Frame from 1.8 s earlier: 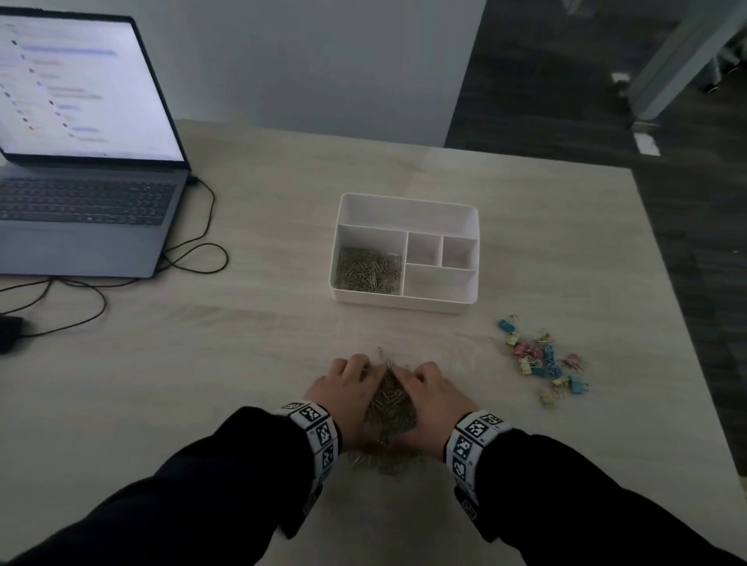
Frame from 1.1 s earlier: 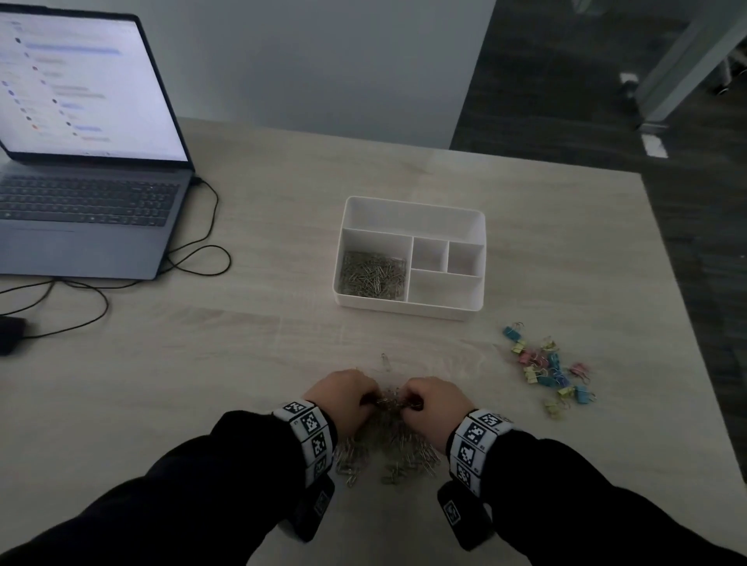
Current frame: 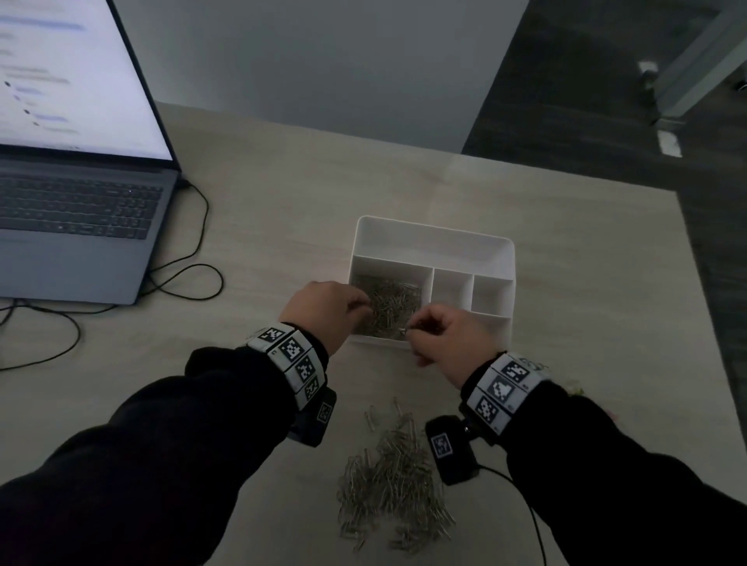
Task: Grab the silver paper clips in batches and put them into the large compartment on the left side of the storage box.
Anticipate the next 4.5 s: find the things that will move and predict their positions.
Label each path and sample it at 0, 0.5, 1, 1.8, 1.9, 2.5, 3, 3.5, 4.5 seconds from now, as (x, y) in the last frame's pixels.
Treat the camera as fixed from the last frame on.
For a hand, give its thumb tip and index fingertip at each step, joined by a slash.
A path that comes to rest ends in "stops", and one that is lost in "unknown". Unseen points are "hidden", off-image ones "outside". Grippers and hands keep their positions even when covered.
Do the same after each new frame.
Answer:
pile of silver paper clips: (392, 484) (392, 484) (392, 484) (396, 485) (397, 478) (402, 465) (399, 464) (402, 445) (388, 450)
left hand: (370, 306)/(372, 301) (348, 332)/(352, 331) (356, 428)/(356, 384) (365, 519)/(386, 436) (375, 501)/(385, 431) (381, 516)/(365, 504) (384, 525)/(363, 426) (388, 459)/(394, 419) (380, 299)/(379, 291)
right hand: (408, 334)/(409, 332) (402, 287)/(394, 278) (425, 420)/(423, 396) (419, 507)/(407, 447) (419, 492)/(405, 447) outside/(392, 544) (429, 500)/(446, 422) (412, 462)/(408, 432) (404, 316)/(400, 314)

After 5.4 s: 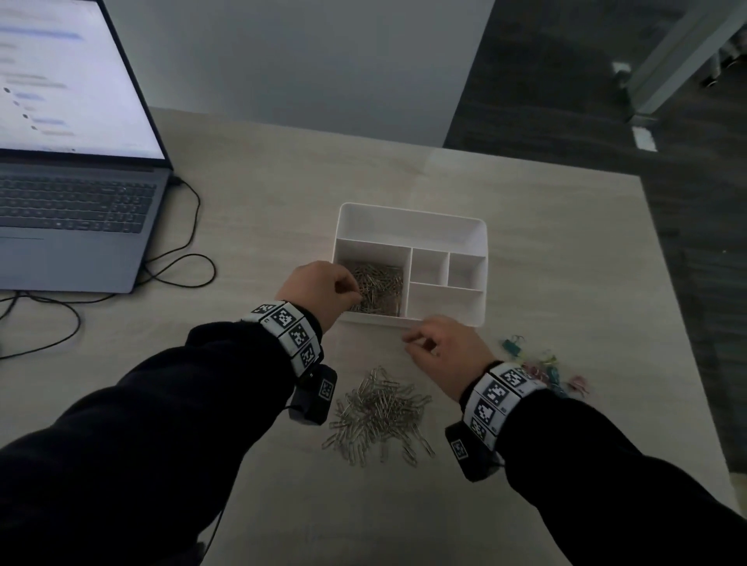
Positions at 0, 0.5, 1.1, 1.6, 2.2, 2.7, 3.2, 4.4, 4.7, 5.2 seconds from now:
left hand: (358, 293)/(357, 294) (359, 458)/(346, 373) (373, 422)/(376, 397) (368, 414)/(371, 404) (363, 326)/(359, 320) (379, 259)/(382, 256) (328, 276)/(332, 278) (348, 449)/(363, 379) (354, 419)/(365, 388) (362, 449)/(346, 441)
right hand: (407, 344)/(403, 341) (397, 449)/(414, 371) (384, 431)/(380, 398) (393, 415)/(388, 409) (393, 358)/(390, 355) (390, 326)/(385, 322) (363, 279)/(360, 277) (413, 447)/(422, 384) (400, 424)/(387, 394) (395, 442)/(396, 434)

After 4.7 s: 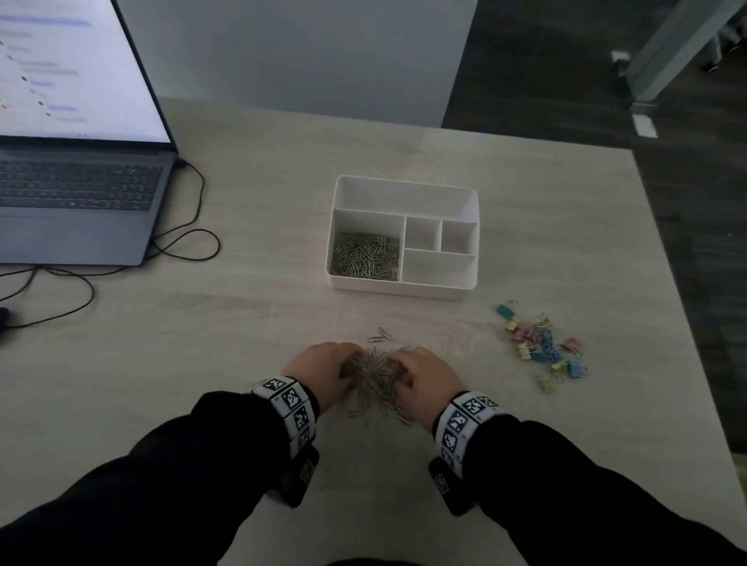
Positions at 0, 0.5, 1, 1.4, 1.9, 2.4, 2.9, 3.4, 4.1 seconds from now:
pile of silver paper clips: (375, 376) (377, 370) (380, 371) (376, 364) (379, 355) (374, 360) stops
left hand: (354, 379)/(364, 351) (362, 407)/(346, 399) (376, 427)/(361, 339) (374, 373)/(372, 350) (372, 360)/(373, 357) (364, 285)/(363, 283) (362, 212)/(363, 214) (351, 229)/(355, 229) (358, 399)/(356, 342)
right hand: (398, 383)/(385, 356) (393, 400)/(394, 393) (385, 409)/(399, 339) (378, 383)/(375, 356) (385, 365)/(381, 359) (382, 304)/(382, 299) (373, 248)/(372, 245) (385, 261)/(379, 260) (391, 398)/(387, 354)

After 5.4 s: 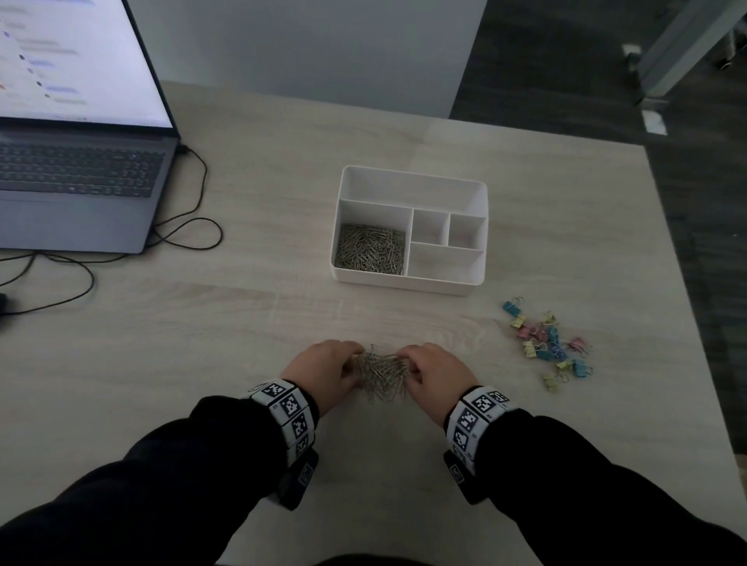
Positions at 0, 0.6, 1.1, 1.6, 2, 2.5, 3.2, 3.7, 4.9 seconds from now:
pile of silver paper clips: (381, 373) (378, 369) (379, 356) (377, 367) (377, 367) (377, 367) (377, 367) (380, 369) (382, 358)
left hand: (362, 377)/(364, 348) (378, 379)/(380, 364) (372, 358)/(374, 356) (369, 286)/(372, 282) (369, 219)/(372, 214) (362, 236)/(369, 233) (352, 396)/(342, 380) (361, 389)/(364, 330) (379, 356)/(374, 356)
right hand: (407, 377)/(396, 354) (379, 377)/(379, 364) (383, 362)/(386, 356) (399, 314)/(398, 308) (387, 248)/(386, 243) (396, 262)/(389, 260) (415, 384)/(414, 353) (403, 401)/(404, 367) (389, 360)/(386, 355)

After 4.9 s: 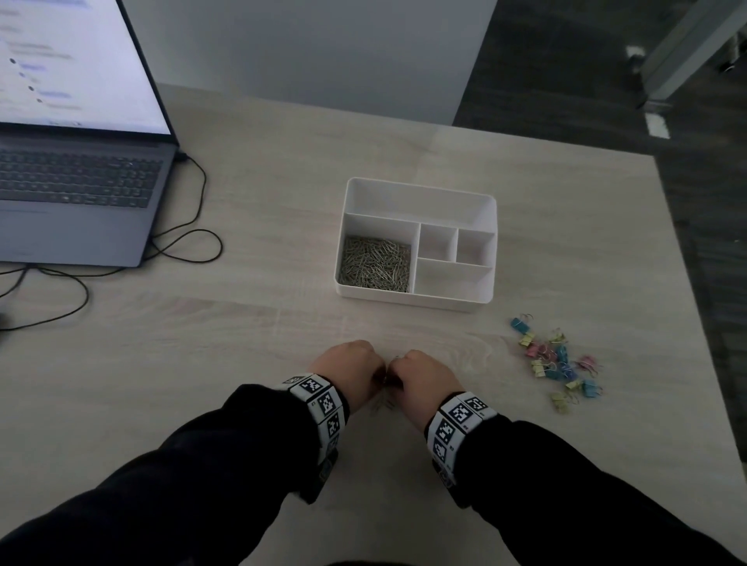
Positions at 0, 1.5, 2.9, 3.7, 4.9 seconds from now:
pile of silver paper clips: (386, 378) (384, 380) (385, 387) (408, 379) hidden
left hand: (384, 376)/(378, 375) (362, 264)/(367, 259) (374, 402)/(374, 394) (394, 393)/(392, 389) (372, 383)/(369, 377)
right hand: (394, 380)/(391, 374) (396, 238)/(390, 240) (394, 384)/(394, 379) (422, 373)/(420, 374) (417, 385)/(418, 381)

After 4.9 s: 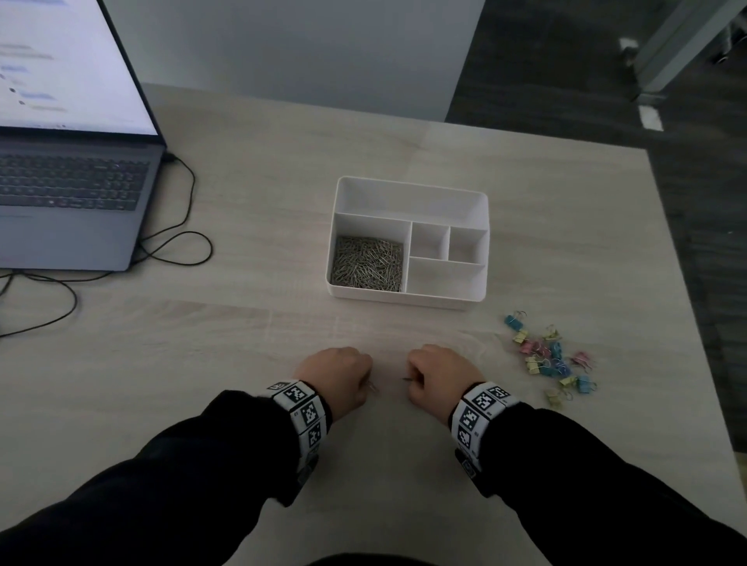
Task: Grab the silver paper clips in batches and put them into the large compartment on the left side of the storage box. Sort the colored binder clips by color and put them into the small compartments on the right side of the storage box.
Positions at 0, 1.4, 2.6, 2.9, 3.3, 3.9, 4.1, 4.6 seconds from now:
bunch of colored binder clips: (549, 359) (549, 359) (549, 359) (549, 359) (549, 359) (533, 356) stops
left hand: (366, 384)/(363, 378) (339, 275)/(331, 257) (333, 283)/(349, 274) (337, 279)/(350, 274) (379, 332)/(359, 341) (533, 378)/(533, 304) (554, 377)/(552, 334) (541, 361)/(535, 344)
right hand: (411, 385)/(413, 381) (378, 376)/(379, 373) (383, 330)/(386, 328) (406, 280)/(402, 276) (494, 332)/(491, 333) (563, 401)/(589, 356) (565, 390)/(573, 355) (565, 381)/(575, 380)

